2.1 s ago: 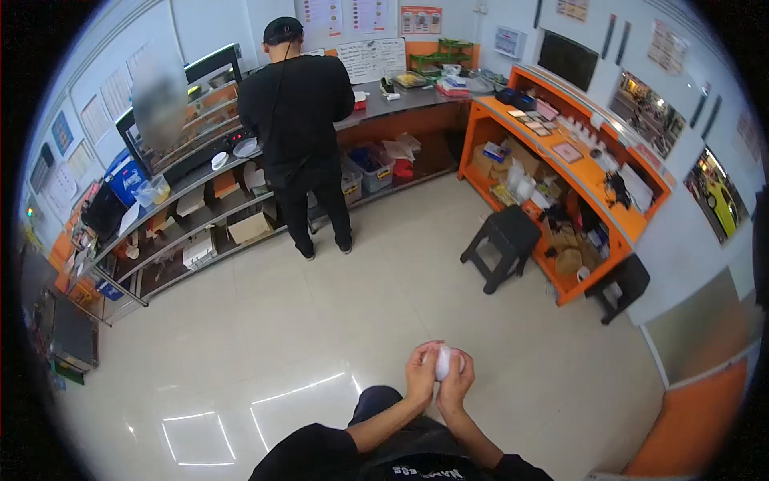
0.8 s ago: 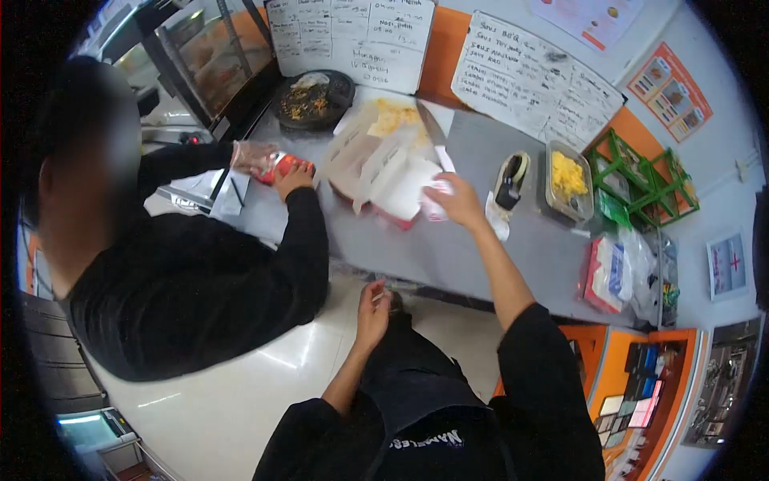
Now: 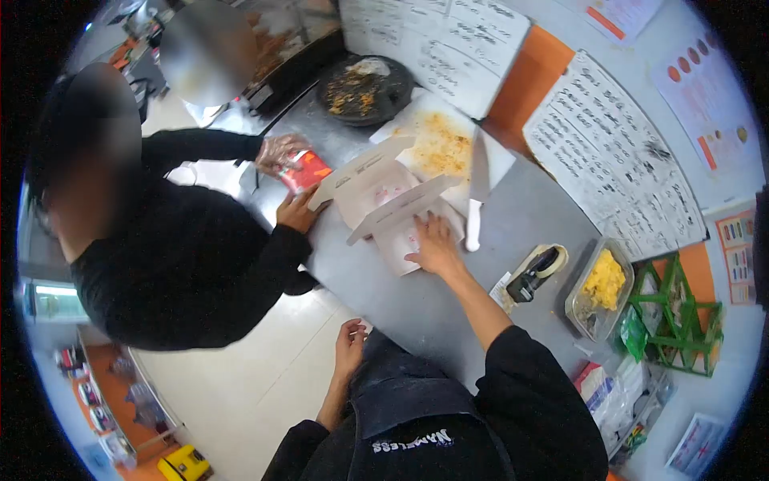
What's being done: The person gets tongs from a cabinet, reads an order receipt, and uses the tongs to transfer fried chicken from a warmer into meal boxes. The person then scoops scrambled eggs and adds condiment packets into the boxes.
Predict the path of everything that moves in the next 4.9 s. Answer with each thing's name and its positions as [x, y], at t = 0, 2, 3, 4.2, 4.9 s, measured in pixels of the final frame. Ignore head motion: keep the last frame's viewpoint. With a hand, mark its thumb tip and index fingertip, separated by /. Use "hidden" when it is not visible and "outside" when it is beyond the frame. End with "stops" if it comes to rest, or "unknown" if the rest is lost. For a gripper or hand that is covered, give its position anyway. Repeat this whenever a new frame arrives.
left hand: [360, 330]/[359, 321] [129, 268]/[132, 270] unknown
right hand: [411, 255]/[420, 218] [146, 212]/[149, 212] unknown

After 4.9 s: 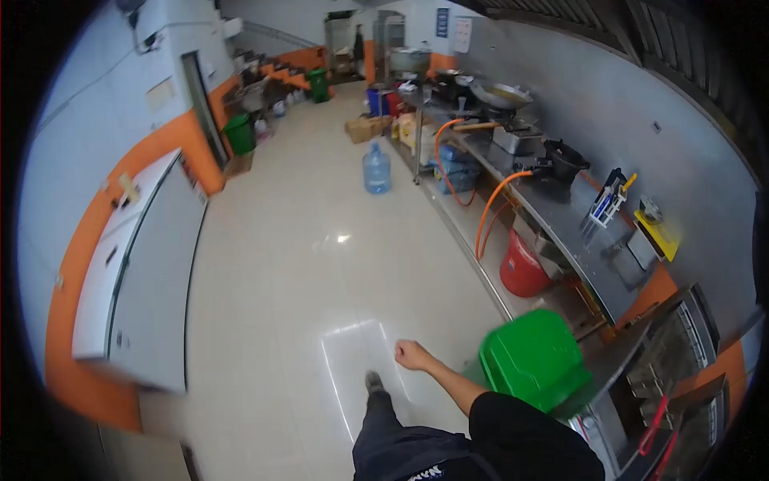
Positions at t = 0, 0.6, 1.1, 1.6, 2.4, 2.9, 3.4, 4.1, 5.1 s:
left hand: [341, 475]/[341, 478] [325, 196]/[325, 201] [289, 187]/[290, 189] [295, 133]/[295, 135] [275, 107]/[275, 108] [258, 87]/[259, 88] [236, 87]/[237, 90] [267, 78]/[268, 80] [341, 62]/[342, 63]
right hand: [399, 358]/[402, 357] [416, 240]/[418, 245] [357, 147]/[360, 149] [358, 133]/[361, 134] [325, 103]/[327, 104] [307, 82]/[307, 83] [300, 84]/[300, 84] [294, 81]/[293, 82] [347, 73]/[348, 74]

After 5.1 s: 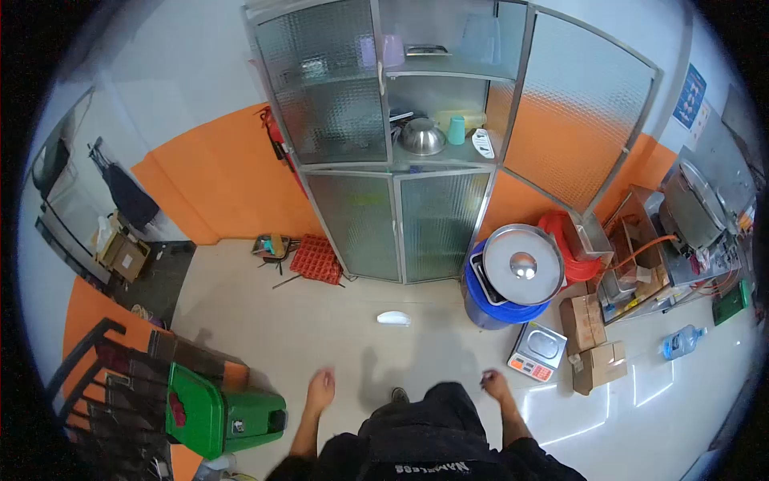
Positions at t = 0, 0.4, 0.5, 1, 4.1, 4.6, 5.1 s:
left hand: [333, 377]/[332, 373] [392, 268]/[391, 272] [386, 294]/[387, 299] [383, 307]/[380, 306] unknown
right hand: [484, 377]/[483, 375] [446, 114]/[445, 111] [428, 99]/[428, 97] [440, 115]/[442, 115] unknown

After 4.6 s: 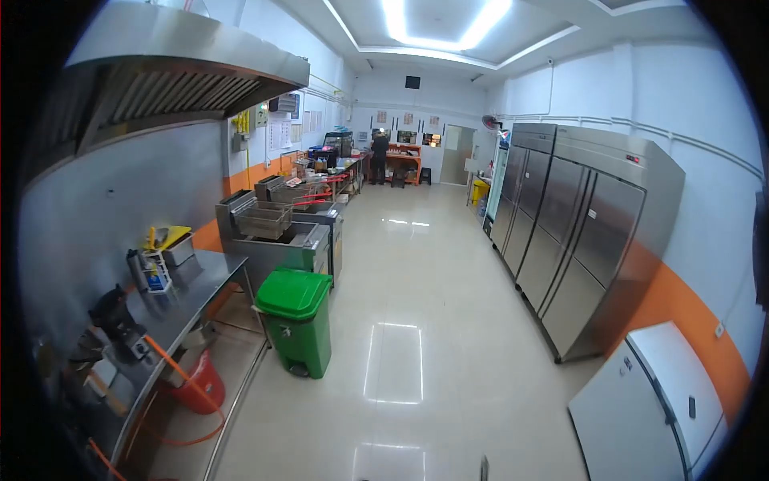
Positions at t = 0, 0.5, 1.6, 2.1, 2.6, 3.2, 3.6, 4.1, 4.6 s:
black tongs with metal tips: hidden [467, 340] hidden [426, 193] [421, 193] [398, 170] [398, 171] [388, 165] [383, 165]

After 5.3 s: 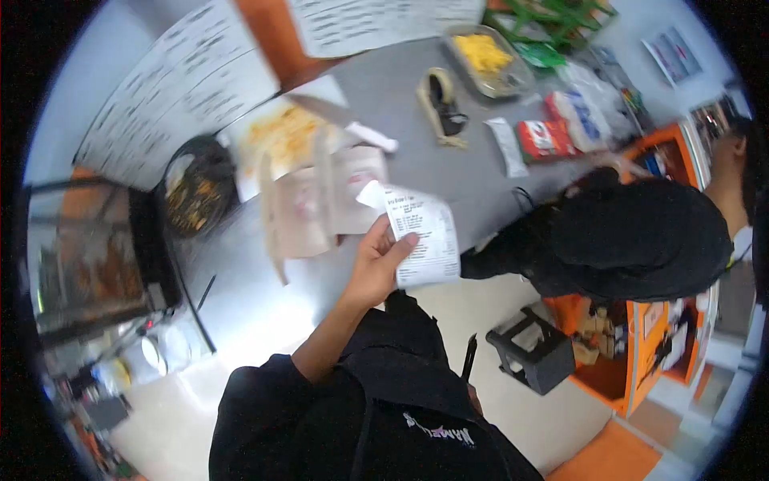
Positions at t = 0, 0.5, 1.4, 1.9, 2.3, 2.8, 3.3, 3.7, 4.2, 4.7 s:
black tongs with metal tips: [469, 363] [387, 371] [369, 393] [332, 408] [287, 405] [257, 408] [94, 357] [95, 364] [198, 378] [112, 374]
white printed order receipt: [419, 234] [116, 363] [159, 455] [156, 476] [131, 468] [122, 450] [174, 428] [165, 420] [137, 397] [122, 394]
sliding glass warmer door: [87, 304] [87, 304] [87, 304] [87, 304] [87, 304] [87, 304] [87, 304] [85, 322] [74, 347] [74, 347]
left hand: [415, 239]/[411, 212] [127, 389]/[93, 343] [167, 468]/[129, 441] outside/[134, 468] [144, 479]/[115, 462] [135, 462]/[110, 446] [178, 441]/[160, 424] [170, 433]/[156, 421] [135, 404]/[125, 386] [117, 393]/[112, 382]
right hand: [460, 387]/[457, 390] [397, 388]/[399, 388] [381, 424]/[379, 416] [337, 439]/[328, 422] [299, 436]/[296, 427] [267, 433]/[269, 431] [117, 371]/[110, 369] [110, 371]/[99, 365] [201, 401]/[204, 398] [131, 407]/[125, 402]

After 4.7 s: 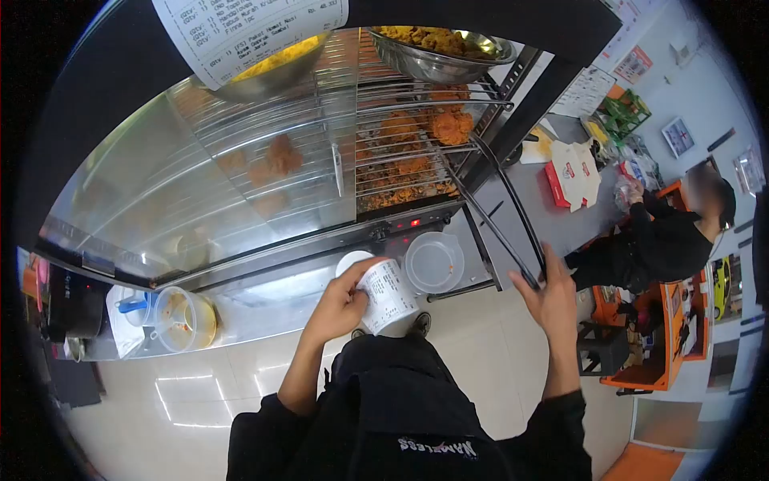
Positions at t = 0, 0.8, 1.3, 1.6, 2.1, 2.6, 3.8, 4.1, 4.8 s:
black tongs with metal tips: [501, 214] [511, 181] [525, 224] [573, 240] [605, 214] [633, 211] [608, 191] [599, 185] [597, 190]
white printed order receipt: [387, 297] [366, 321] [396, 315] [461, 291] [554, 247] [564, 243] [592, 219] stops
piece of fried chicken: [451, 125] [453, 121] [491, 178] [560, 208] [587, 195] [623, 186] [595, 174] [587, 170] [587, 172]
left hand: [359, 300]/[384, 263] [343, 326]/[359, 293] [376, 319]/[393, 288] [443, 289]/[465, 265] [546, 239]/[555, 231] [561, 234]/[562, 235] [591, 211]/[588, 215] stops
right hand: [513, 275]/[549, 244] [529, 193]/[516, 211] [560, 266]/[528, 270] [600, 280]/[572, 280] [629, 239]/[615, 241] [643, 229]/[633, 231] [621, 206]/[615, 210] [608, 201]/[607, 201] [607, 207]/[601, 209]

